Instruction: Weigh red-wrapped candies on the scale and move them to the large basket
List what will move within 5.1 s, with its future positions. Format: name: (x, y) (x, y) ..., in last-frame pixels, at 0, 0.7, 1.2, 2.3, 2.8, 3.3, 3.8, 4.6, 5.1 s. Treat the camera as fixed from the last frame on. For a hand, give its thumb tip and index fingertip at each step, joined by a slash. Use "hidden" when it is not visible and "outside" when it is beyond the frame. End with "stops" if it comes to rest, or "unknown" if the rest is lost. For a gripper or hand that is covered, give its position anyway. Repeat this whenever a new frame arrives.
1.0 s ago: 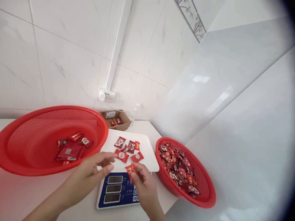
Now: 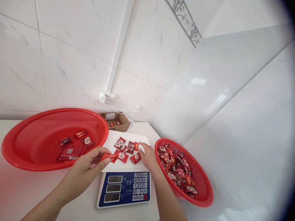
small orange-red candy: (109, 157) (107, 156) (106, 156) (106, 156) (120, 190) outside (177, 180) (174, 180) (173, 180)
bunch of red candies with round labels: (121, 150) (121, 149) (122, 154) (122, 154) (122, 154) (122, 154) (122, 154) (124, 154) (111, 144)
left hand: (111, 158)/(111, 156) (109, 159)/(110, 153) (108, 157)/(109, 153) (109, 158)/(109, 154) (120, 188)/(121, 195) outside (49, 168)/(44, 150) (131, 165)/(130, 144) (119, 142)/(117, 142)
right hand: (141, 148)/(138, 142) (121, 150)/(122, 141) (129, 155)/(127, 148) (135, 158)/(136, 149) (127, 195)/(123, 183) outside (175, 178)/(174, 176) (173, 179)/(172, 177) (172, 178)/(172, 176)

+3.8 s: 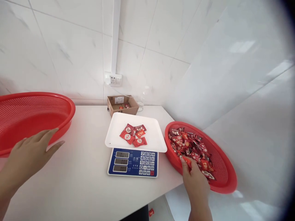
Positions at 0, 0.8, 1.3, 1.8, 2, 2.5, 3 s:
bunch of red candies with round labels: (128, 134) (131, 135) (118, 125) (77, 130) (57, 133) stops
bunch of small red candies: (140, 135) (140, 135) (140, 135) (140, 135) (140, 135) (147, 132) (145, 131)
left hand: (63, 140)/(60, 127) (136, 144)/(137, 125) (124, 122)/(122, 123) (90, 111)/(90, 106) (119, 127)/(119, 117) (151, 140)/(150, 131) (146, 136)/(145, 130)

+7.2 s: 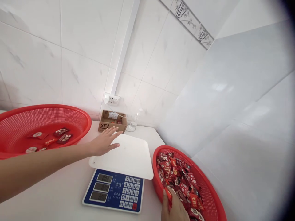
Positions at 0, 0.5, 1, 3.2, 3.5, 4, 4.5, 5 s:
blue digital scale with white tray: (119, 171) (120, 170) (115, 167) (112, 168) stops
small orange-red candy: (168, 195) (148, 189) (142, 181) (124, 156) stops
left hand: (119, 142)/(121, 130) (87, 158)/(93, 155) (86, 169)/(97, 163) outside outside (105, 167)/(110, 162) (91, 144)/(95, 142) (95, 147)/(97, 145)
right hand: (166, 194)/(169, 189) (148, 187)/(143, 185) (142, 179)/(138, 177) (136, 162)/(134, 157) (140, 179)/(138, 168) (167, 178)/(167, 165) (169, 174)/(167, 169) (139, 152)/(139, 149)

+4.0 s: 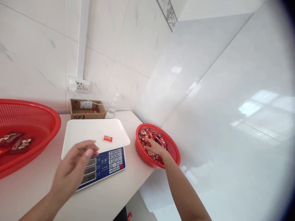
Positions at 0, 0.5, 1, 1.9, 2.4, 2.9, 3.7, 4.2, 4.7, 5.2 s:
handful of dark red candies: hidden hidden (124, 129) (97, 137) stops
red candy with large white label: hidden hidden hidden hidden hidden hidden (120, 130) (117, 132) (111, 158) (86, 138)
left hand: (90, 152)/(94, 147) (65, 135)/(69, 133) (72, 137)/(74, 135) (69, 135)/(70, 133) (73, 136)/(73, 133) (74, 135)/(74, 134) (68, 134)/(71, 133) (65, 135)/(68, 133) (96, 157)/(101, 150) (80, 142)/(83, 138)
right hand: (145, 146)/(144, 138) (146, 143)/(144, 140) (121, 133)/(120, 130) (117, 129)/(116, 125) (156, 142)/(157, 137) (156, 134)/(155, 133) (116, 131)/(117, 130) (113, 133)/(111, 129) (110, 151)/(108, 151) (115, 155)/(115, 150)

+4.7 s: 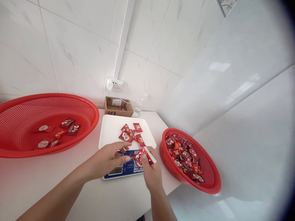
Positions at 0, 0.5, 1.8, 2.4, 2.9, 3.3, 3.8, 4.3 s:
red candy with large white label: (142, 158) (119, 133) (118, 135) stops
left hand: (129, 154)/(132, 147) (114, 136)/(116, 132) (108, 130)/(108, 124) (108, 131)/(110, 126) (110, 131)/(111, 127) (106, 129)/(107, 125) (109, 132)/(111, 127) (113, 133)/(114, 129)
right hand: (142, 151)/(138, 150) (145, 156)/(144, 150) (152, 160)/(150, 157) (140, 141)/(138, 137) (138, 131)/(136, 128) (161, 144)/(162, 138) (169, 156)/(170, 152) (169, 157)/(169, 152)

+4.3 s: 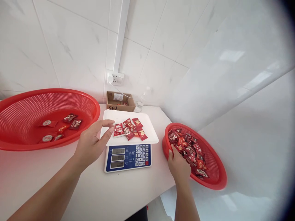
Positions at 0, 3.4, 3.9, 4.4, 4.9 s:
red candy with large white label: (118, 130) (118, 130) (118, 130) (119, 128) (99, 128)
left hand: (111, 128)/(113, 123) (9, 131)/(25, 133) (94, 133)/(96, 127) (122, 131)/(123, 123) (86, 112)/(90, 113)

